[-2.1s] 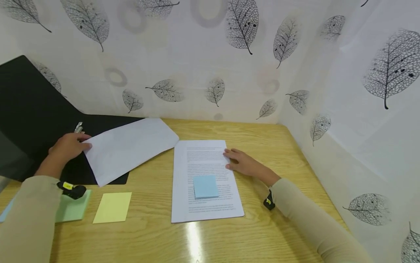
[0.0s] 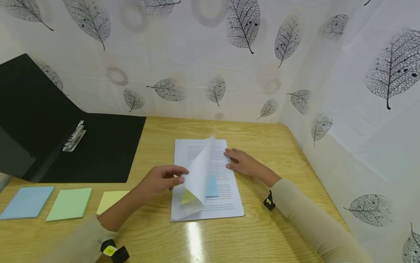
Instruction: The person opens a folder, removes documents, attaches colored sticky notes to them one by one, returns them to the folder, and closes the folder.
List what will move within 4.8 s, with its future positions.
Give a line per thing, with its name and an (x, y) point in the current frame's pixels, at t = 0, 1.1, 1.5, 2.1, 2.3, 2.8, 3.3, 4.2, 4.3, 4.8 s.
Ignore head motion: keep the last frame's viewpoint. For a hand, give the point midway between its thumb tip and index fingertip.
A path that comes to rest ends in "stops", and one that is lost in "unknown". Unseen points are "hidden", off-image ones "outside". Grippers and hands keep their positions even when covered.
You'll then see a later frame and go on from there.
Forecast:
stapled white printed document with sticky notes: (204, 178) (205, 177) (205, 178) (204, 178) (206, 177) (206, 174) (204, 161) (205, 152) (206, 151) (208, 149)
left hand: (186, 177) (181, 165) (175, 162) (177, 156) (176, 157) (177, 160) (170, 152) (156, 142) (143, 141) (22, 143)
right hand: (225, 159) (229, 157) (229, 158) (228, 162) (228, 161) (229, 156) (230, 147) (225, 140) (226, 140) (228, 138)

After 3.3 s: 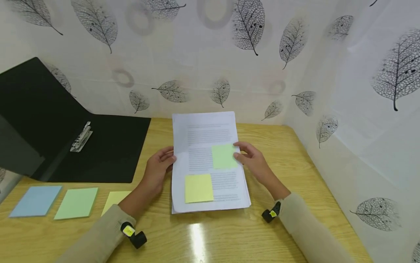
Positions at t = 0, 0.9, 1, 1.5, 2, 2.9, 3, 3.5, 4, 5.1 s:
stapled white printed document with sticky notes: (208, 162) (209, 153) (210, 152) (212, 150) (211, 150) (214, 148) (215, 148) (219, 155) (219, 161) (217, 168)
black folder with metal clip: (67, 144) (67, 144) (67, 144) (67, 144) (67, 144) (85, 147) (91, 147) (128, 150) (165, 158) (177, 167)
left hand: (175, 153) (161, 143) (148, 142) (32, 143) unknown
right hand: (234, 148) (229, 141) (230, 141) (233, 139) (233, 139) (236, 139) (236, 139) (238, 146) (237, 151) (234, 157)

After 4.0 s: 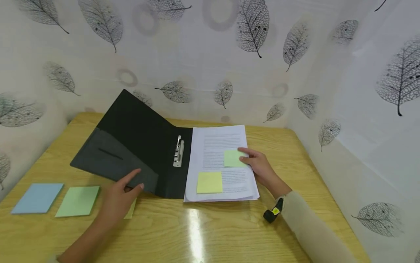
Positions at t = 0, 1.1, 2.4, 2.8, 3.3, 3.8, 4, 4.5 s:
stapled white printed document with sticky notes: (220, 162) (218, 169) stops
black folder with metal clip: (167, 159) (178, 167) (180, 167) (179, 167) (180, 168) (180, 170) stops
left hand: (141, 176) (155, 186) (155, 186) (148, 183) (133, 149) (190, 140) (191, 141) (187, 154)

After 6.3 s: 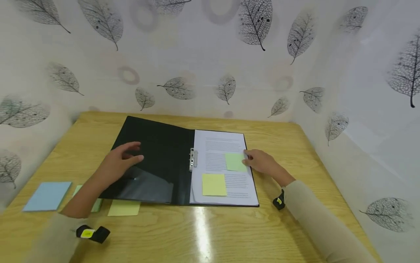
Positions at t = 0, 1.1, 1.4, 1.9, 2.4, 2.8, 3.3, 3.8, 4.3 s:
black folder with metal clip: (184, 166) (183, 166) (182, 166) (183, 165) (201, 152) (212, 153) (226, 162) (225, 167) (224, 168)
left hand: (141, 150) (102, 157) (102, 146) (151, 158) (195, 176) (202, 181) (215, 191) (220, 197) (212, 176)
right hand: (243, 156) (243, 157) (243, 157) (244, 156) (245, 155) (247, 156) (251, 156) (251, 151) (245, 159)

